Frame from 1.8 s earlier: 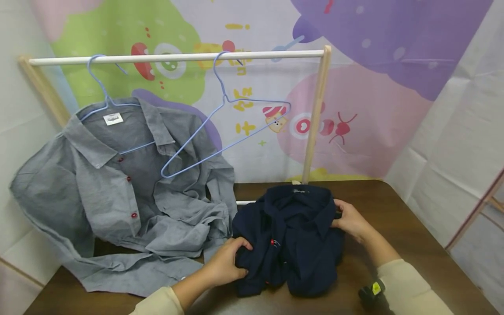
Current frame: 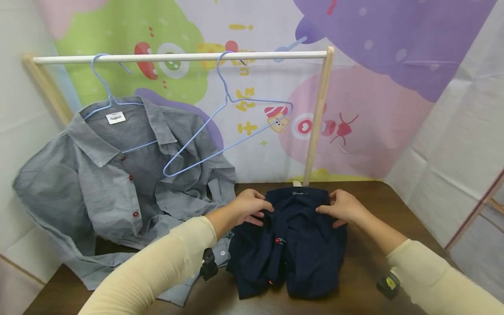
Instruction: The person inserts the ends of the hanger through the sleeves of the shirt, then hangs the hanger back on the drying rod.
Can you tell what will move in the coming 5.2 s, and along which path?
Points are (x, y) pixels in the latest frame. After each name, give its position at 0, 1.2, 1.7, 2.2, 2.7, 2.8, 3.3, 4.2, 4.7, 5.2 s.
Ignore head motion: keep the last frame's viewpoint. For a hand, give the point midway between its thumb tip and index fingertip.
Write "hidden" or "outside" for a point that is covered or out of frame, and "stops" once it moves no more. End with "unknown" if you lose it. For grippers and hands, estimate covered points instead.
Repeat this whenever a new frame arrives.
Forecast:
navy blue shirt: (289, 240) (297, 231) (292, 221) (290, 197) (289, 209) (289, 213) (288, 223) (288, 231) stops
left hand: (267, 201) (237, 191) (224, 173) (211, 139) (215, 149) (217, 155) (219, 179) (223, 189) (215, 159) (199, 133)
right hand: (318, 201) (356, 193) (364, 170) (376, 130) (361, 152) (358, 159) (348, 172) (344, 186) stops

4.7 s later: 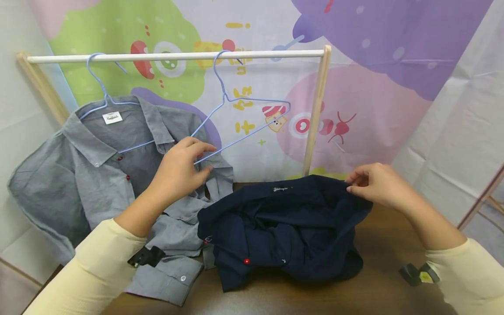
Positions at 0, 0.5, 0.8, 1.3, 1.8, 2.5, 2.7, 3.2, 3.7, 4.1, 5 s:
light blue wire hanger: (228, 120) (228, 120) (228, 120) (228, 120) (231, 112) (232, 107) (229, 112) (222, 139) (227, 164) (243, 190) (271, 208)
left hand: (212, 159) (196, 132) (195, 130) (197, 136) (198, 131) (196, 130) (192, 137) (178, 154) (181, 171) (193, 189) (227, 216)
right hand: (340, 186) (339, 187) (341, 189) (342, 192) (341, 194) (340, 196) (341, 196) (341, 197) (343, 199) (343, 197) (334, 202)

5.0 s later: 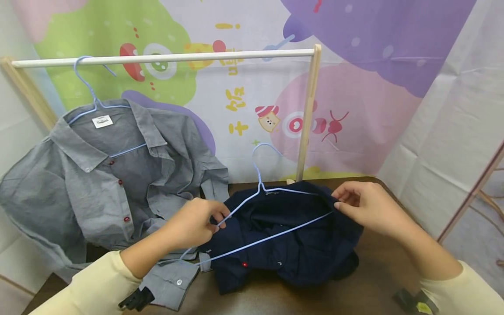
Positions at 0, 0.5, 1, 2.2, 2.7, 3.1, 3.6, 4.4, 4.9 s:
light blue wire hanger: (265, 208) (279, 205) (289, 204) (295, 205) (299, 210) (301, 211) (301, 210) (298, 198) (290, 196)
left hand: (221, 217) (238, 219) (248, 218) (246, 214) (253, 225) (233, 208) (216, 218) (207, 205) (239, 205)
right hand: (327, 200) (306, 214) (294, 216) (309, 189) (310, 193) (313, 195) (314, 194) (316, 189) (310, 190)

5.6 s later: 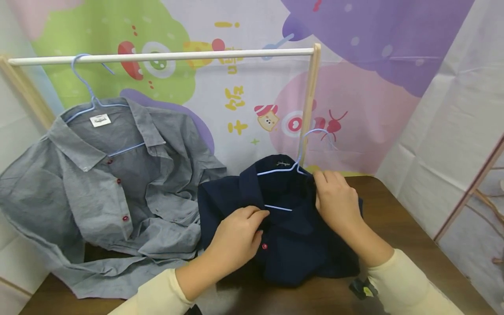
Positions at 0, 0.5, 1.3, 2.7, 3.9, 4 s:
navy blue shirt: (282, 224) (281, 226) (279, 230) (279, 228) (251, 195) hidden
light blue wire hanger: (294, 184) (293, 186) (276, 188) (272, 183) (211, 145) hidden
left hand: (261, 218) (243, 182) (242, 184) (218, 193) (158, 164) unknown
right hand: (313, 179) (313, 181) (312, 184) (318, 179) (332, 160) unknown

